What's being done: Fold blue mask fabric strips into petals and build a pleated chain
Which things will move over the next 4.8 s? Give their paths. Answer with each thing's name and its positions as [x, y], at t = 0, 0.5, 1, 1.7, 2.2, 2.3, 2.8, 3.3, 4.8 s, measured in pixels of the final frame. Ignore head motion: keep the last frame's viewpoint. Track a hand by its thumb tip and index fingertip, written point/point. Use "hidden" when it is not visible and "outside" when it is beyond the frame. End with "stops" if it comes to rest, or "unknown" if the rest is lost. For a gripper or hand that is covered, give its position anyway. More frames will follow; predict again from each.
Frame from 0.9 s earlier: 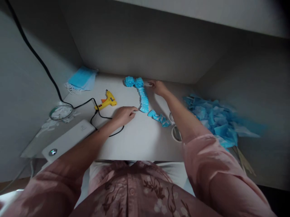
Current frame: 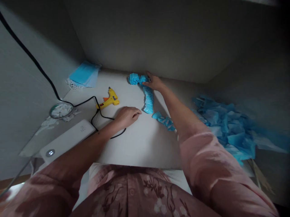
small blue fabric petal: [157, 116] [157, 116] [157, 116] [158, 108] [151, 109] [150, 107] [147, 109] stops
left hand: [137, 114]/[141, 114] [138, 114]/[141, 115] [139, 113]/[134, 118] [155, 109]/[156, 116] [147, 108]/[147, 112] [147, 107]/[146, 111] [143, 106]/[144, 113] [145, 111]/[142, 115] [144, 113]/[142, 115]
right hand: [144, 83]/[146, 71] [168, 93]/[163, 87] [167, 113]/[164, 113] [161, 109]/[160, 108] [152, 112]/[149, 104] [154, 105]/[151, 96] [149, 110]/[146, 106] [150, 109]/[145, 106] [151, 110]/[147, 103]

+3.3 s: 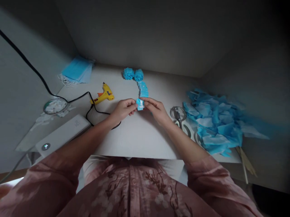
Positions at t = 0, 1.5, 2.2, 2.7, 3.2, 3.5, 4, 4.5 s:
left hand: [138, 105]/[136, 109] [138, 107]/[136, 109] [138, 107]/[137, 108] [135, 100]/[135, 100] [138, 106]/[138, 106] [138, 108]/[137, 108] [137, 108]/[138, 107] [135, 108]/[137, 108]
right hand: [143, 102]/[139, 100] [144, 103]/[140, 97] [143, 105]/[139, 99] [142, 104]/[144, 108] [142, 105]/[143, 107] [142, 107]/[141, 109] stops

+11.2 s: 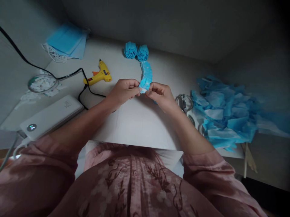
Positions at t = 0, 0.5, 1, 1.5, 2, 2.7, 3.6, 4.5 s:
left hand: [141, 90]/[138, 93] [139, 86]/[138, 88] [140, 88]/[141, 88] [141, 90]/[140, 90] [139, 90]/[141, 91] [139, 91]/[140, 92] [138, 90]/[140, 92] [140, 86]/[139, 86]
right hand: [144, 92]/[151, 96] [146, 89]/[149, 93] [146, 86]/[148, 91] [144, 87]/[147, 92] [145, 88]/[147, 93] [145, 89]/[146, 93] [144, 89]/[147, 93] [148, 86]/[149, 91]

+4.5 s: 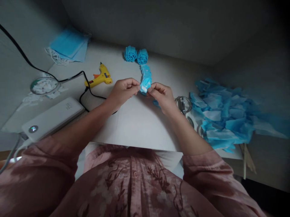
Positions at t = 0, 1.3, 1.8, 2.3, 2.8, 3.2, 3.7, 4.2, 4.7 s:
small blue fabric petal: [145, 86] [143, 83] [145, 86] [144, 86] [143, 83] [145, 88] [146, 86] [149, 83] [154, 80]
left hand: [139, 88]/[139, 88] [137, 87]/[137, 89] [141, 89]/[140, 91] [141, 89]/[140, 92] [137, 86]/[137, 88] [140, 90]/[140, 91] [140, 91]/[141, 90] [141, 95]/[142, 97] unknown
right hand: [147, 88]/[148, 93] [149, 87]/[149, 88] [143, 91]/[142, 93] [145, 91]/[143, 95] [150, 85]/[147, 91] [145, 90]/[142, 83] [145, 89]/[143, 81] [151, 84]/[149, 79] [155, 80]/[153, 75]

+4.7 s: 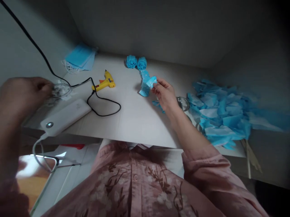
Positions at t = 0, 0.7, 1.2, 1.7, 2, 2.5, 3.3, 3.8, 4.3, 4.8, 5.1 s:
pleated blue petal chain: [145, 83] [145, 83] [145, 83] [145, 83] [145, 83] [145, 83] [148, 75] [149, 75] [151, 77] stops
small blue fabric petal: [151, 83] [143, 85] [143, 93] [145, 105] [148, 102] [154, 82] [154, 86] [149, 92] [151, 91] stops
right hand: [152, 83]/[151, 79] [143, 86]/[144, 74] [152, 96]/[148, 87] [149, 103]/[148, 105] [152, 101]/[153, 104] [157, 83]/[159, 85] [158, 86]/[159, 89] [154, 91]/[154, 94] [156, 91]/[156, 94] [157, 92]/[156, 94] [159, 88]/[158, 92]

